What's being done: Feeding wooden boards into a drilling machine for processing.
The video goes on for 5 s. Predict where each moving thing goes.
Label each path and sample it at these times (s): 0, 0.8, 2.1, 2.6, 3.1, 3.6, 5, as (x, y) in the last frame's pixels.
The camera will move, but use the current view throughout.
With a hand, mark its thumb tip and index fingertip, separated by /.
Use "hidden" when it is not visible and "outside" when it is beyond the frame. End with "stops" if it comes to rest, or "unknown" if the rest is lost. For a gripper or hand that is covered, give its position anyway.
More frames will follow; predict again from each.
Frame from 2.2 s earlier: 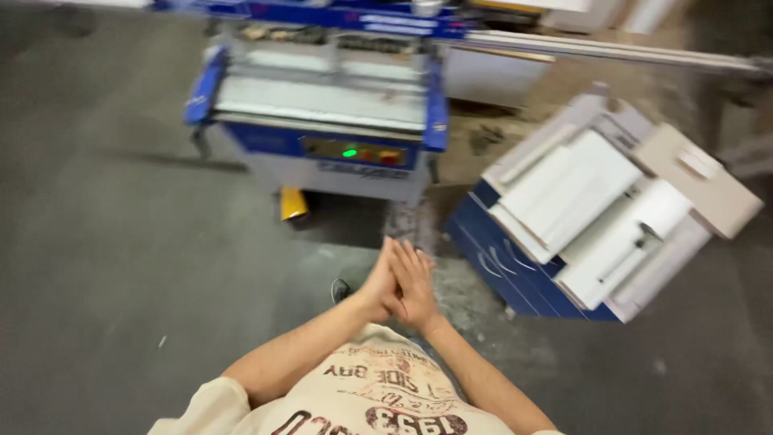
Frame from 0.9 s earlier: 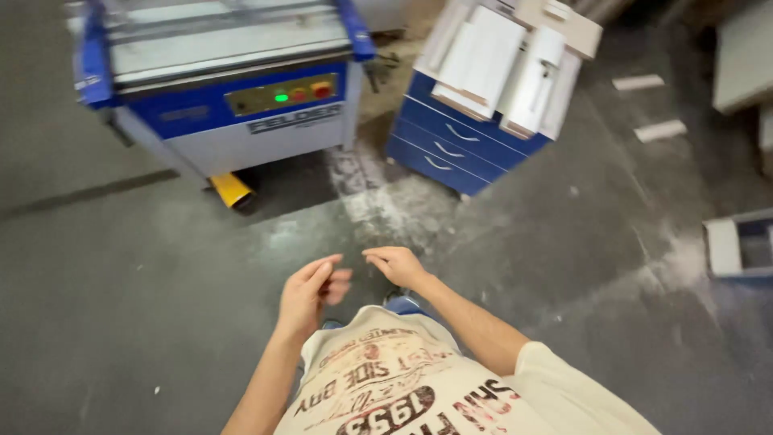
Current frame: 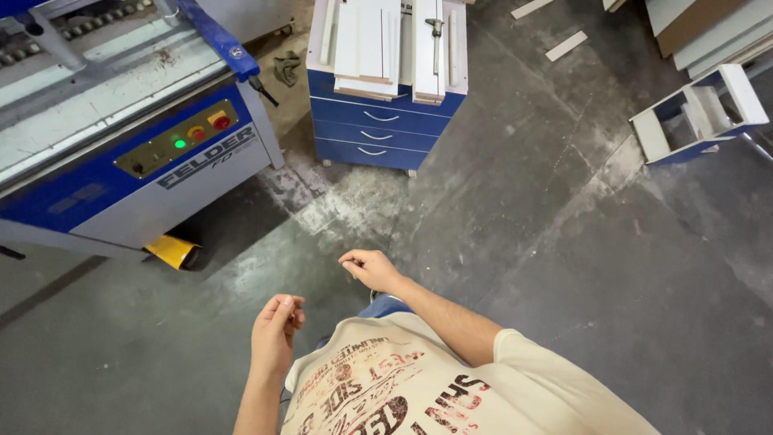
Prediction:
left hand: (289, 297)/(302, 305) (341, 181)/(350, 190) (308, 100)/(315, 107) (320, 86)/(325, 92) (353, 57)/(359, 63) (371, 50)/(377, 54) (363, 46)/(366, 52)
right hand: (346, 264)/(340, 263) (384, 172)/(376, 172) (396, 118)/(412, 106) (412, 90)/(416, 89) (431, 54)/(439, 52) (430, 56)/(435, 56) outside

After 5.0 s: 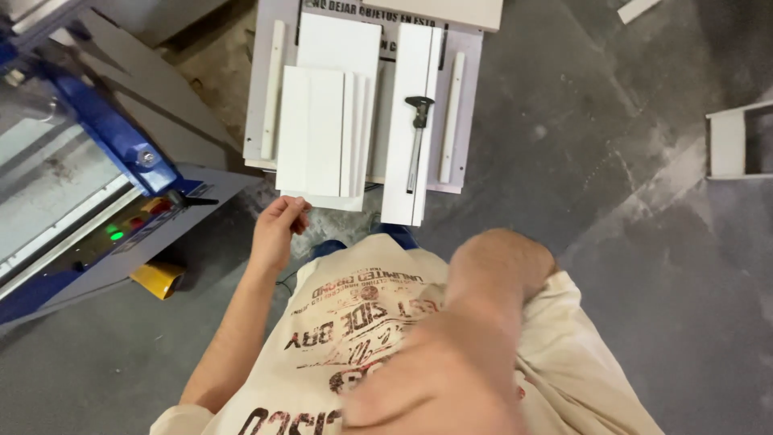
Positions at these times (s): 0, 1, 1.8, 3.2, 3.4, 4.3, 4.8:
left hand: (301, 201)/(306, 207) (304, 268)/(310, 271) outside/(362, 430) (326, 425)/(329, 413) (320, 402)/(323, 390) (301, 150)/(289, 149) (299, 154)/(286, 159)
right hand: (368, 399)/(360, 396) (416, 241)/(414, 230) (344, 430)/(331, 411) (317, 426)/(307, 416) (319, 409)/(309, 395) (331, 152)/(368, 149) (330, 153)/(364, 155)

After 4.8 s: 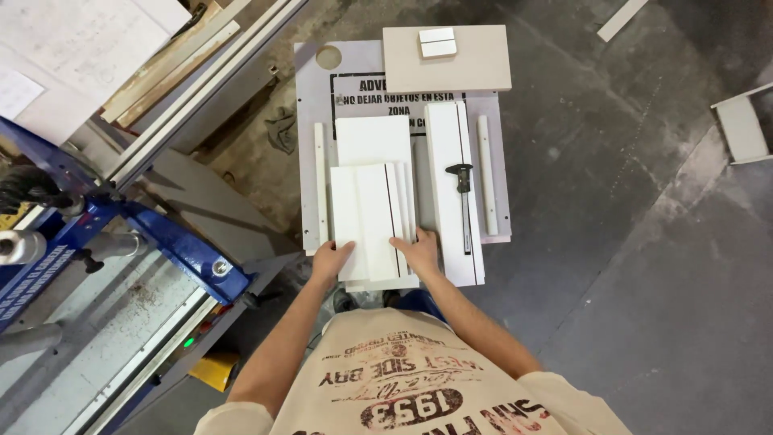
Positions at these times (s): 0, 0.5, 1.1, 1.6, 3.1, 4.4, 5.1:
large white grooved board: (373, 144) (365, 164) (359, 161) (377, 161) (386, 150) (442, 159) (315, 238)
stack of small white boards: (367, 221) (361, 238) (353, 243) (355, 220) (372, 244) (365, 215) (384, 210)
left hand: (358, 243)/(343, 247) (366, 254)/(343, 258) (362, 267)/(331, 258) (354, 257)/(329, 208) (360, 255)/(347, 248) (370, 197)/(348, 219) (259, 356)/(263, 335)
right hand: (390, 240)/(416, 231) (380, 259)/(407, 248) (376, 260)/(399, 247) (374, 255)/(395, 219) (411, 248)/(414, 255) (482, 193)/(481, 193) (361, 327)/(339, 316)

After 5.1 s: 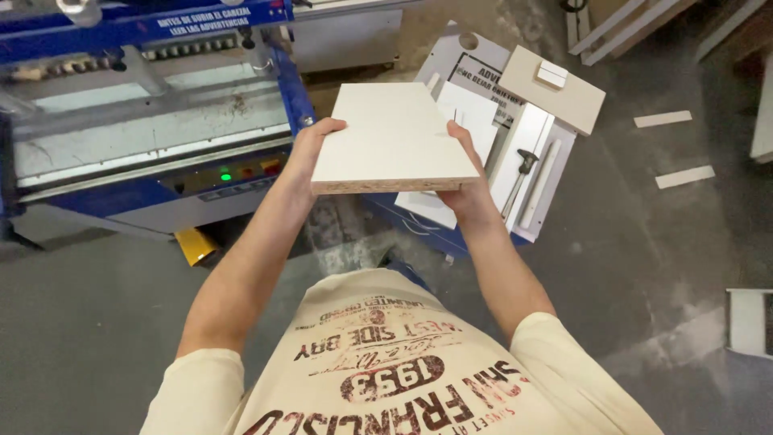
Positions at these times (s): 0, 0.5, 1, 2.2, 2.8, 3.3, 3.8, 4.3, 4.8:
large white grooved board: (390, 137) (284, 240) (139, 290) (43, 351) (69, 329) (101, 279) (242, 174) (209, 239) (149, 231)
left hand: (348, 126)/(346, 131) (238, 268)/(243, 242) (191, 269)/(203, 278) (128, 310)/(136, 319) (157, 303)/(158, 311) (215, 279)/(210, 289) (197, 180)/(214, 201) (170, 253)/(190, 268) (92, 243)/(120, 248)
right hand: (455, 119)/(426, 130) (342, 246)/(334, 233) outside/(189, 419) outside outside (200, 419)/(189, 410) (282, 281)/(293, 257) (266, 257)/(271, 260) (201, 253)/(214, 261)

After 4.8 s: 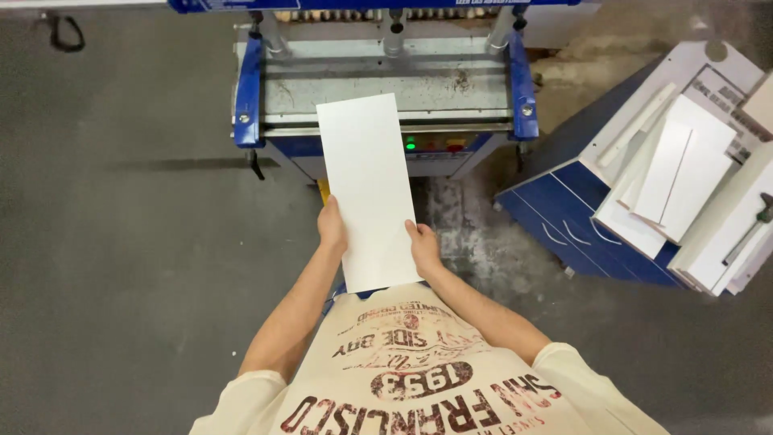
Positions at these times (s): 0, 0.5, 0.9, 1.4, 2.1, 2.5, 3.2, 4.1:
large white grooved board: (370, 191) (454, 180) (518, 215) (554, 151) (586, 117) (583, 106) (628, 174) (698, 120)
stack of small white boards: (676, 169) (676, 169) (676, 169) (684, 169) (674, 168) (688, 165) (753, 237) (666, 167)
left hand: (337, 194)/(344, 201) (423, 184)/(423, 192) (494, 214)/(477, 223) (543, 154)/(520, 167) (582, 108)/(558, 125) (580, 100)/(558, 118) (630, 166)/(603, 177) (677, 158)/(638, 157)
right hand: (405, 221)/(406, 229) (477, 245)/(469, 256) (536, 269)/(523, 274) (650, 195)/(661, 209) (676, 183)/(688, 211) (702, 176)/(705, 208) outside/(752, 282) (683, 185)/(678, 207)

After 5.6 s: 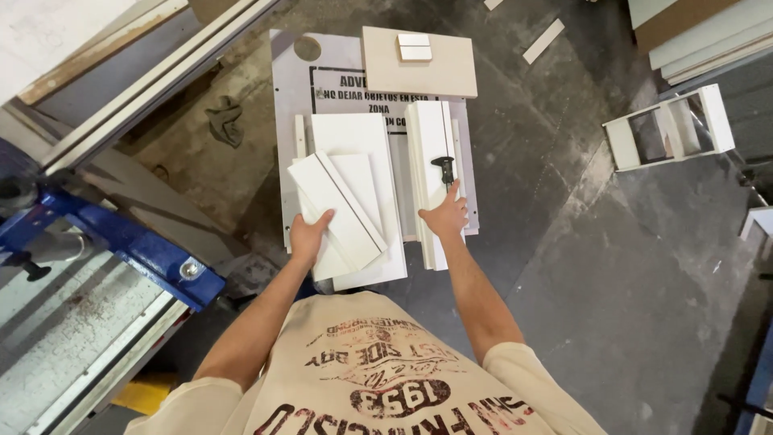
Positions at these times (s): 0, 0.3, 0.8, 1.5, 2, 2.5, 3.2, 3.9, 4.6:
stack of small white boards: (338, 214) (345, 208) (354, 206) (365, 204) stops
stack of long narrow white boards with caliper: (436, 184) (438, 182) (440, 185) (445, 190) (499, 198) (465, 193) (441, 186) stops
short narrow white grooved board: hidden hidden hidden (417, 192) (432, 186) (428, 192) (362, 245) (378, 248) outside
left hand: (333, 211)/(314, 221) (341, 206)/(322, 215) (354, 207)/(325, 224) (446, 219)/(428, 214) (455, 217)/(426, 197) (446, 217)/(421, 195) (376, 276)/(359, 249) (402, 294)/(362, 293) outside
right hand: (419, 214)/(458, 181) (420, 213)/(460, 182) (444, 195)/(467, 198) (449, 210)/(458, 216) (502, 228)/(506, 227) (469, 215)/(472, 219) (445, 206)/(458, 211) (393, 288)/(382, 273) outside

